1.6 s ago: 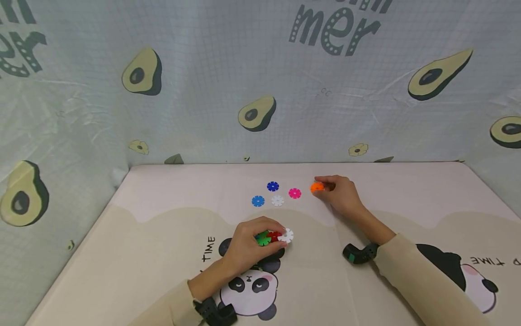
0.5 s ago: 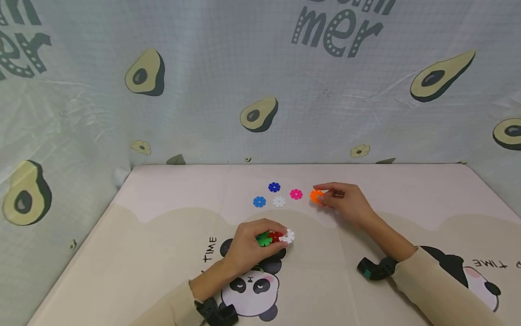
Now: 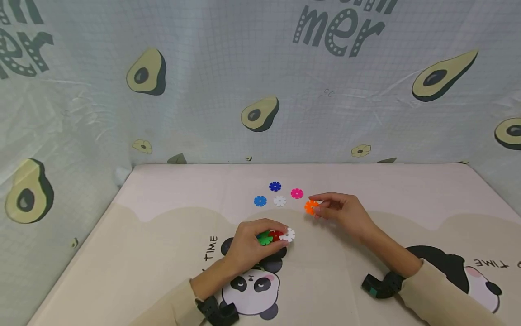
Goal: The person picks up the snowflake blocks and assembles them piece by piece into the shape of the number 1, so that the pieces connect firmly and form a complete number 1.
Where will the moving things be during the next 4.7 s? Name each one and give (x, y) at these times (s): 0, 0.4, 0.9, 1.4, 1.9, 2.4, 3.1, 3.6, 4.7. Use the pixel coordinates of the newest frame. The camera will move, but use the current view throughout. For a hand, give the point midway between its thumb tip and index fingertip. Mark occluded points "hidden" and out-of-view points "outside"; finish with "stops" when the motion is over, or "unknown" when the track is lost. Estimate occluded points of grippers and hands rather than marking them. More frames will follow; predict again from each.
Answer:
orange snowflake block: (312, 207) (309, 214) (304, 224) (302, 228) (301, 230) (299, 232) (298, 234) (297, 235) (298, 231)
right hand: (311, 205) (308, 212) (302, 222) (299, 228) (298, 230) stops

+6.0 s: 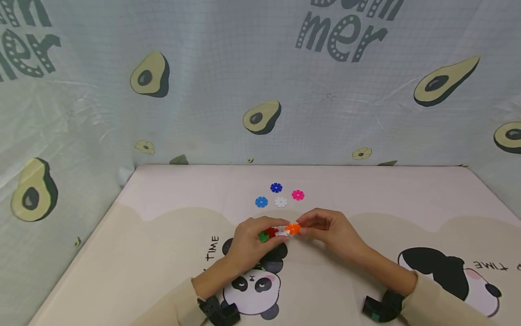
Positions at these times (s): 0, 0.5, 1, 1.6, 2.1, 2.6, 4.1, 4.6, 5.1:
pink snowflake block: (298, 195) (298, 195) (298, 195) (298, 195) (297, 195) (297, 195) (303, 205) (306, 214) (302, 223)
right hand: (295, 228) (300, 205) (301, 190) (300, 190) (297, 193) (296, 194) (301, 204) (303, 213) (299, 222)

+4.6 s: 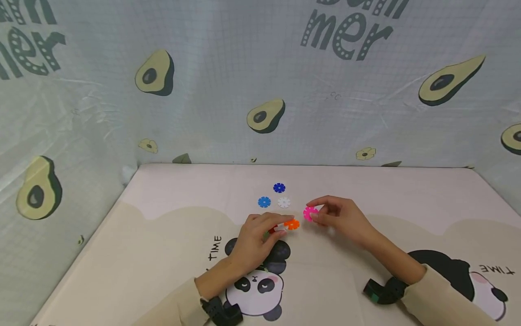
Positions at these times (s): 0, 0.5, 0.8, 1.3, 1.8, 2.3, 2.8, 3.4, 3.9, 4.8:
orange snowflake block: (291, 225) (292, 226) (293, 228) (294, 230) (295, 233) (296, 234) (296, 236) (295, 233) (294, 231) (291, 230)
pink snowflake block: (310, 214) (306, 223) (306, 226) (306, 229) (305, 232) (305, 232) (305, 234) (304, 233) (304, 231) (301, 228)
right hand: (306, 213) (303, 222) (302, 225) (302, 228) (301, 231) (301, 232) (301, 234) (300, 232) (300, 227) (302, 222)

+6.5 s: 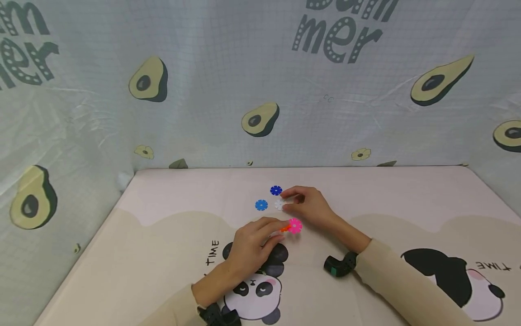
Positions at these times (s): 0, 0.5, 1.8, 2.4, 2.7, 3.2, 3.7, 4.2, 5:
white snowflake block: (280, 205) (282, 205) (290, 208) (299, 210) (303, 212) (307, 218) (307, 221) (306, 223) (303, 225)
right hand: (279, 202) (277, 204) (285, 205) (295, 208) (301, 210) (304, 216) (304, 220) (303, 222) (300, 225)

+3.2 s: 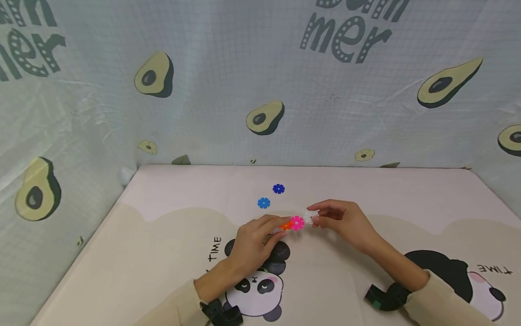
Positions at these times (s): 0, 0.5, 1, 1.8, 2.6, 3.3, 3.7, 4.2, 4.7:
orange snowflake block: (287, 225) (286, 227) (286, 228) (285, 230) (280, 234) (280, 236) (281, 238) (280, 234) (279, 232)
pink snowflake block: (297, 223) (298, 224) (297, 226) (296, 228) (290, 235) (289, 238) (291, 241) (290, 236) (288, 234)
white snowflake block: (311, 217) (311, 220) (310, 222) (307, 224) (300, 232) (299, 235) (300, 236) (299, 232) (297, 230)
left hand: (286, 227) (287, 229) (287, 230) (286, 229) (286, 235) (287, 236) (288, 240) (287, 234) (287, 234)
right hand: (308, 215) (307, 219) (306, 221) (304, 224) (297, 231) (296, 235) (297, 238) (296, 235) (294, 234)

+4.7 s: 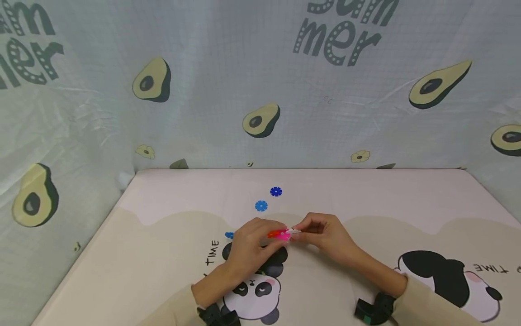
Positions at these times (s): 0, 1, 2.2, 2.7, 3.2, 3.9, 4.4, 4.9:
light blue snowflake block: (261, 206) (261, 206) (260, 207) (265, 206) (271, 207) (284, 209) (295, 218) (302, 224)
right hand: (291, 235) (274, 203) (258, 206) (261, 205) (268, 205) (281, 208) (292, 216) (300, 221)

